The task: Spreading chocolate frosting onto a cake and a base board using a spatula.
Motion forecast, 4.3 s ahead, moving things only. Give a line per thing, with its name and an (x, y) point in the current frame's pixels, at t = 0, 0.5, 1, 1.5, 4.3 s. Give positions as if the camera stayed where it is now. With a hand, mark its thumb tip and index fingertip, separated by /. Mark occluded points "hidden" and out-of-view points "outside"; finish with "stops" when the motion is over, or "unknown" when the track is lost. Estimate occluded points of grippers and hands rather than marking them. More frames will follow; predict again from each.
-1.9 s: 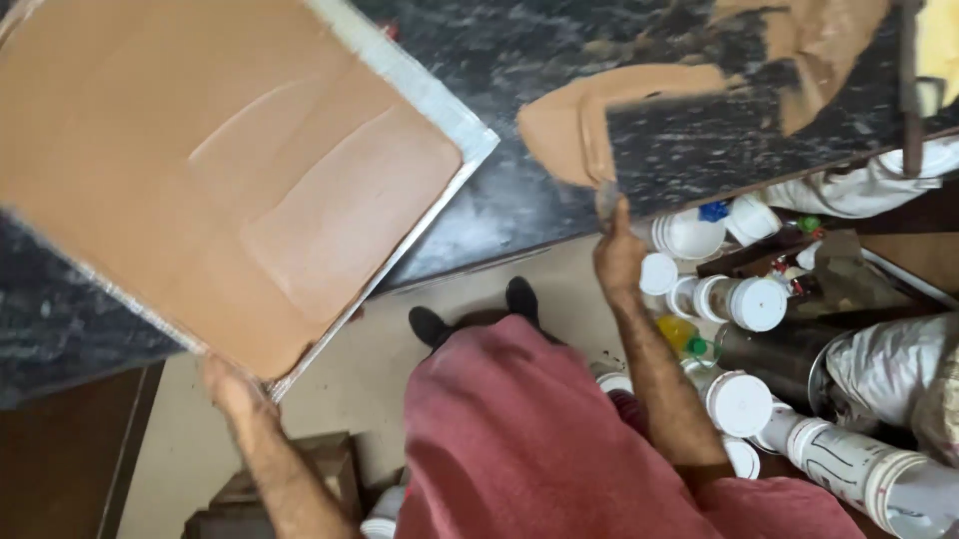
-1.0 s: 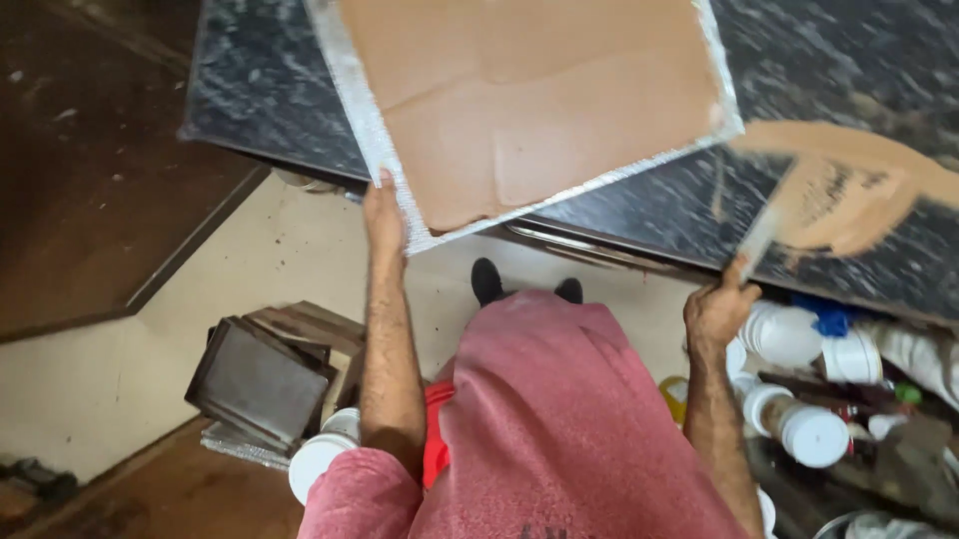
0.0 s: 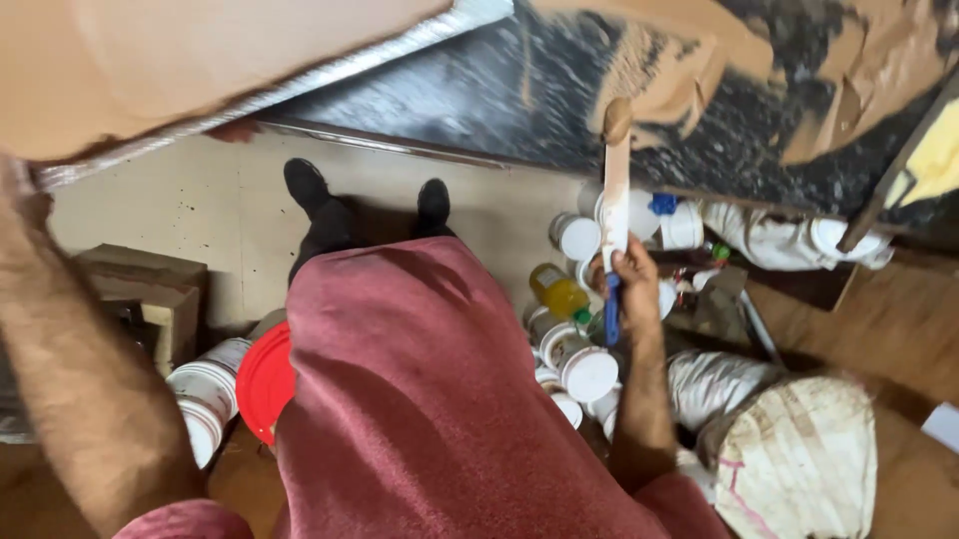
blue-handled icing spatula: (616, 222) outside hidden outside hidden
right hand: (619, 251)/(620, 224) (650, 90)/(666, 6) unknown

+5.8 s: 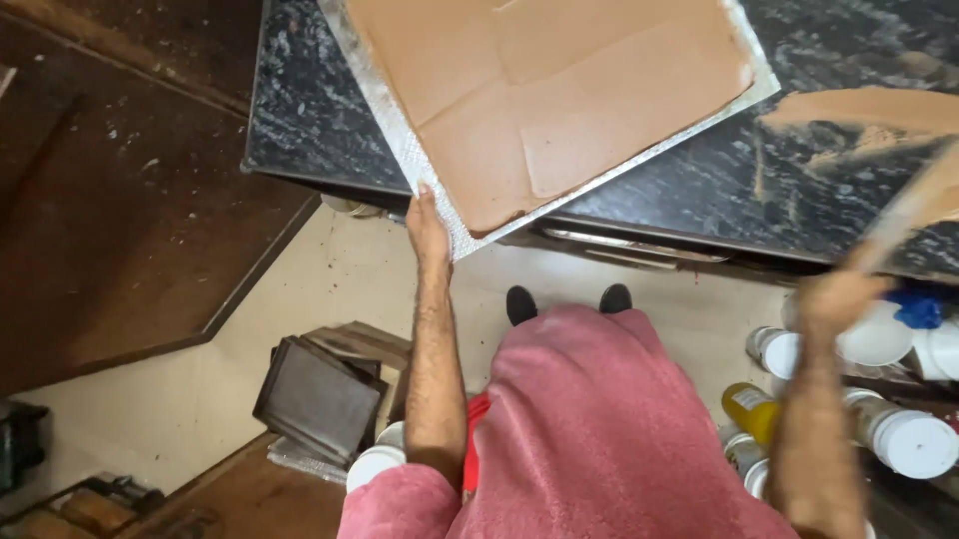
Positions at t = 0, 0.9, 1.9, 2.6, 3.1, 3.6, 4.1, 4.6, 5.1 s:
square chocolate cake on silver board: (547, 82) (490, 116) (490, 59) (426, 10) (405, 8) outside (409, 12) (401, 12) outside
blue-handled icing spatula: (887, 232) outside outside outside (409, 42) outside outside (457, 106) outside
left hand: (424, 189)/(444, 192) (406, 188)/(412, 174) (449, 189)/(465, 185) (468, 169)/(501, 152) (461, 154)/(477, 130) (473, 156)/(497, 139) (462, 174)/(485, 151) (454, 164)/(464, 139) (446, 181)/(440, 155)
right hand: (832, 281)/(882, 254) outside outside outside (396, 19)/(402, 47) outside (356, 29)/(361, 35) (462, 108)/(456, 104) outside

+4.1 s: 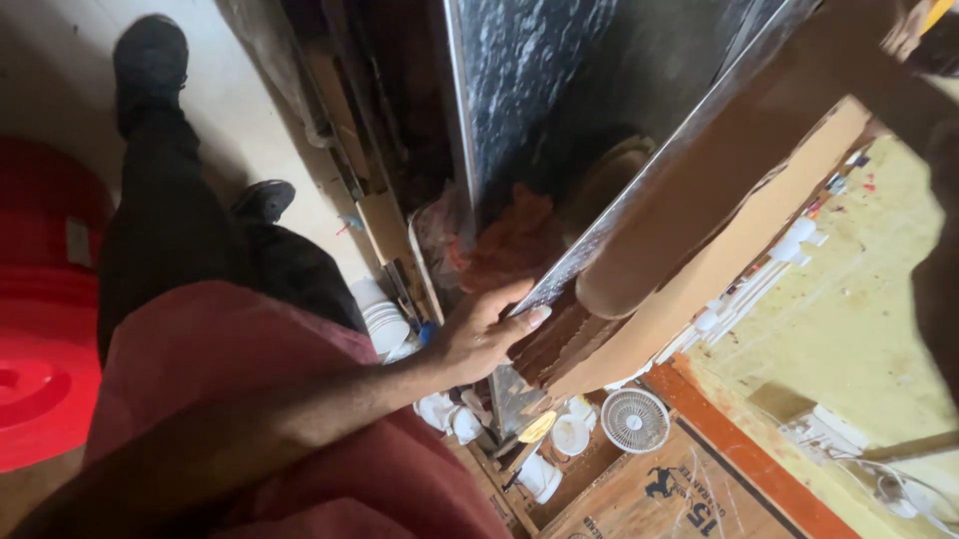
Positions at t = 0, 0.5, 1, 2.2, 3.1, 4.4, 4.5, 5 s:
square chocolate cake on silver board: (719, 202) (732, 224) (696, 273) (640, 185) (674, 132) (674, 131) (664, 137) (673, 130)
blue-handled icing spatula: (907, 102) (680, 411) (669, 445) (530, 412) (507, 385) (496, 382) (507, 408) (510, 371)
left hand: (543, 313)/(554, 291) (553, 303)/(565, 269) (513, 276)/(528, 229) (502, 279)/(515, 232) (460, 207)/(475, 174) (454, 210)/(464, 175) stops
right hand: (796, 361)/(765, 298) (710, 476)/(680, 406) (623, 492)/(636, 468) (502, 439)/(513, 425) (480, 403)/(484, 396) (478, 389)/(483, 379) (487, 400)/(489, 394) (479, 382)/(484, 375)

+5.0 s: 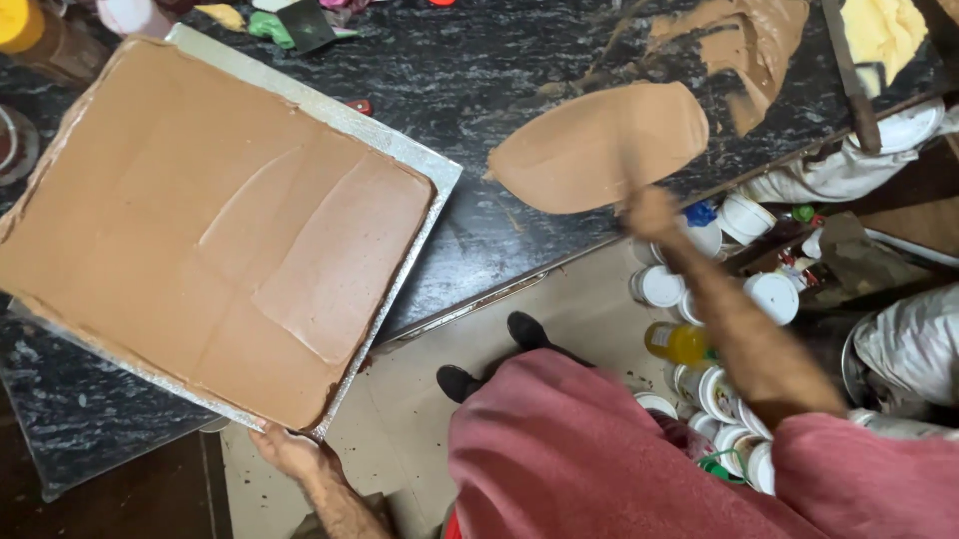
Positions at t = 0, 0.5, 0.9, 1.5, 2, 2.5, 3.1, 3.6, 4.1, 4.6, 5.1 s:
square chocolate cake on silver board: (217, 229) (218, 227) (244, 242) (267, 268) (294, 241) (288, 292) (302, 326) (249, 267) (139, 336) (140, 356) (148, 337)
blue-handled icing spatula: (631, 172) (583, 205) (742, 177) (531, 256) (584, 206) (614, 218) (636, 266) (482, 124) (147, 302) (163, 298) hidden
left hand: (258, 419)/(258, 406) (261, 421)/(253, 404) (252, 421)/(248, 406) (279, 403)/(270, 389) (266, 404)/(267, 386) (257, 425)/(251, 404) (257, 429)/(248, 410) (269, 405)/(273, 374) (263, 396)/(269, 365) (242, 404)/(257, 374) (240, 387)/(253, 353)
right hand: (630, 222)/(629, 211) (618, 252)/(598, 216) (744, 210)/(753, 181) (553, 278)/(543, 255) (587, 267)/(589, 219) (659, 267)/(646, 245) (659, 284)/(644, 267) (566, 182)/(526, 147) (93, 300)/(103, 303) (122, 317)/(127, 298) unknown

